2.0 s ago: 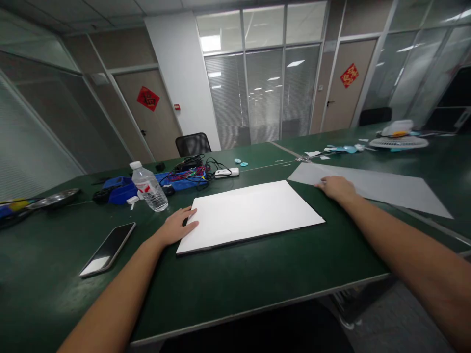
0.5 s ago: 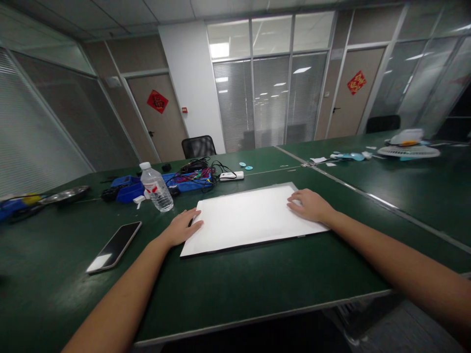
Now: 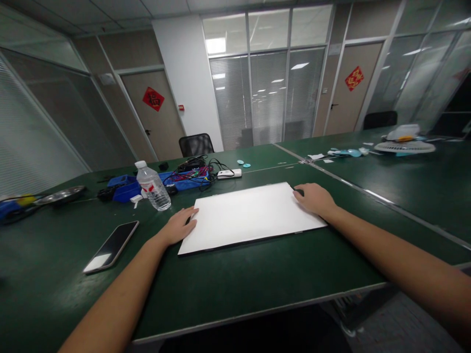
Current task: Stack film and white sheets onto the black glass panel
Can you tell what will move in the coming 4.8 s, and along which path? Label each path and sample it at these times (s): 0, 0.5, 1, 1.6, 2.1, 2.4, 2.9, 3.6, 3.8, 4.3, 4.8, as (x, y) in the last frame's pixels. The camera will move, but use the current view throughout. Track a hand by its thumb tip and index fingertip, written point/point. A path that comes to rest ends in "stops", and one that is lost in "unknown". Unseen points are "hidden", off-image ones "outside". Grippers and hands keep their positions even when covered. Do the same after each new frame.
black glass panel: (252, 241) (252, 241) (255, 231) (257, 219) (254, 203) (254, 198) (247, 209) (362, 195) (366, 187) (360, 182) (314, 205)
white sheet: (247, 216) (247, 216) (249, 205) (252, 203) (248, 195) (247, 192) (248, 197) hidden hidden hidden (380, 192)
translucent film sheet: (249, 215) (249, 215) (249, 205) (252, 203) (249, 195) (249, 192) (248, 197) hidden hidden hidden (376, 186)
left hand: (198, 221)/(198, 211) (200, 220)/(197, 209) (198, 219)/(196, 208) (192, 217)/(196, 209) (193, 216)/(199, 207) (194, 210)/(199, 207) (195, 220)/(201, 207) (205, 216)/(201, 205) stops
right hand: (294, 193)/(295, 190) (297, 194)/(293, 191) (305, 189)/(300, 172) (308, 182)/(306, 182) (311, 178)/(309, 183) (318, 183)/(312, 180) (280, 204)/(268, 202) (421, 206)/(402, 189) (411, 198)/(401, 189) (395, 190)/(390, 183) (365, 216)/(358, 206)

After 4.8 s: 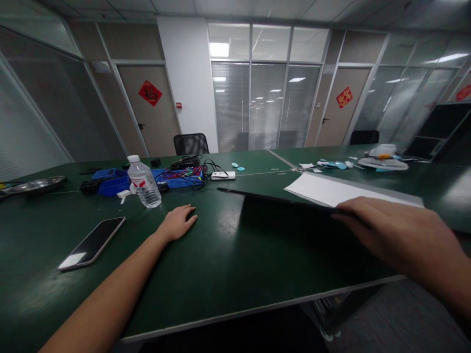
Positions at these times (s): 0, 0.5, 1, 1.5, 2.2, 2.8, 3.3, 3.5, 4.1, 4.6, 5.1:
black glass panel: (302, 209) (244, 220) (247, 237) stops
white sheet: (346, 194) (346, 194) (346, 194) (346, 194) (346, 194) (346, 194) (346, 194) (346, 194) (346, 194) (346, 194) (377, 205)
translucent film sheet: (352, 191) (352, 191) (365, 199) (363, 200) (315, 207) (279, 207) (267, 211) (253, 212) (250, 213) (249, 214) (245, 215)
left hand: (197, 216)/(195, 209) (190, 207)/(192, 204) (193, 215)/(187, 207) stops
right hand: (344, 220)/(340, 212) (266, 245)/(262, 239) (305, 193)/(306, 192) (311, 191)/(307, 187) (281, 197)/(280, 197) (273, 213)/(267, 208) (289, 198)/(288, 200) (277, 204)/(272, 201) (283, 201)/(280, 201) (289, 197)/(288, 195) (299, 194)/(298, 189)

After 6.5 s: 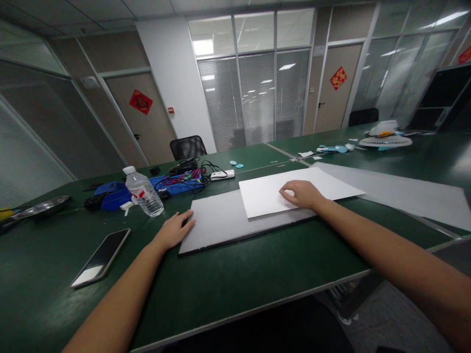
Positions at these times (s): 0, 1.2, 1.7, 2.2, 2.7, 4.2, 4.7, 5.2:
white sheet: (294, 190) (254, 208) (245, 212) stops
translucent film sheet: (386, 192) (386, 192) (386, 192) (386, 192) (376, 190) (290, 197) (272, 204) (252, 209)
right hand: (281, 192)/(280, 194) (292, 190)/(295, 191) (286, 190)/(287, 192) (288, 187)/(287, 188) (313, 186)/(318, 183) (289, 193)/(287, 191) (288, 189)/(287, 185) (280, 197)/(275, 192)

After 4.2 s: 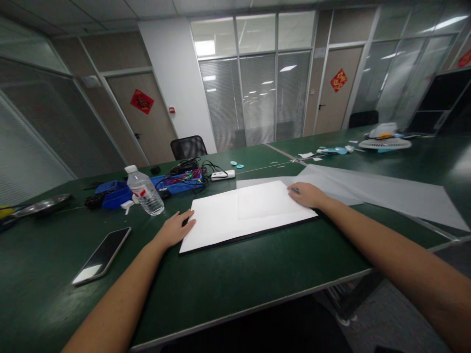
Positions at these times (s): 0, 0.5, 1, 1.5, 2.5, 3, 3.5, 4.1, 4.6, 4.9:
translucent film sheet: (291, 197) (273, 204) (254, 208) (246, 210) (241, 215) (241, 215) (241, 215) (241, 215) hidden hidden
translucent film sheet: (383, 193) (383, 193) (383, 193) (383, 193) (373, 191) (367, 191) (345, 185) (289, 196) (280, 199) (265, 204)
right hand: (289, 194)/(287, 191) (288, 189)/(287, 185) (280, 197)/(276, 192) (283, 195)/(284, 196) (300, 187)/(301, 179) (306, 186)/(310, 185) (304, 177)/(303, 172) (283, 192)/(281, 186) (295, 190)/(305, 187) (286, 194)/(295, 187)

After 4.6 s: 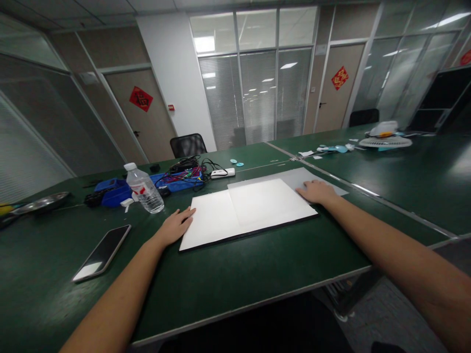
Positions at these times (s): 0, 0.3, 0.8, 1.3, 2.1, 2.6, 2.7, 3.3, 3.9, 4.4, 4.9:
black glass panel: (249, 232) (249, 232) (249, 232) (249, 232) (249, 232) (249, 232) (249, 232) (249, 232) (251, 223) (248, 210) (246, 203)
white sheet: (244, 211) (244, 211) (244, 211) (244, 211) (244, 211) (244, 211) (244, 211) (244, 211) (244, 202) (243, 198) (242, 194)
translucent film sheet: (280, 197) (265, 202) (261, 203) (247, 212) (245, 212) (244, 212) (244, 212) (244, 212) (244, 202) (243, 198) (243, 194)
right hand: (294, 188)/(304, 185) (285, 192)/(295, 186) (294, 188)/(304, 182) (288, 188)/(293, 183) (291, 185)/(293, 186) (287, 191)/(293, 194) (288, 190)/(293, 193) (293, 186)/(289, 184) (292, 183)/(290, 173) (298, 177)/(295, 179) (299, 178)/(298, 179)

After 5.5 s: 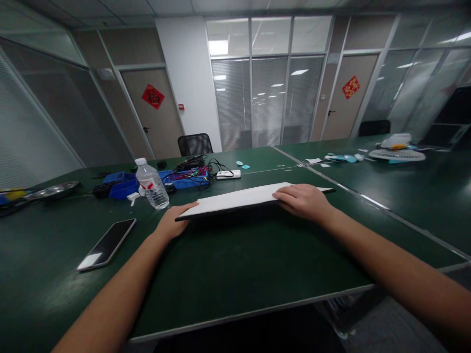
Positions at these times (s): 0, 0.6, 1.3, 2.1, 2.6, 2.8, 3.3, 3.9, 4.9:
black glass panel: (250, 206) (303, 180) (351, 177) (348, 181) (283, 239) (249, 241) (247, 233) stops
white sheet: (247, 198) hidden hidden hidden (383, 199) stops
translucent film sheet: (247, 198) hidden hidden hidden (384, 197) (384, 197) (347, 202) (321, 207) (246, 234)
left hand: (193, 213)/(198, 205) (200, 213)/(199, 207) (194, 270)/(195, 249) (174, 289)/(176, 266) (191, 300)/(178, 264) (203, 300)/(210, 266) (205, 284)/(208, 256) (204, 283)/(207, 258) (194, 272)/(193, 266)
right hand: (283, 201)/(277, 196) (327, 184)/(329, 180) (374, 180)/(381, 178) (376, 185)/(375, 178) (324, 284)/(305, 266) (290, 279)/(271, 259) unknown

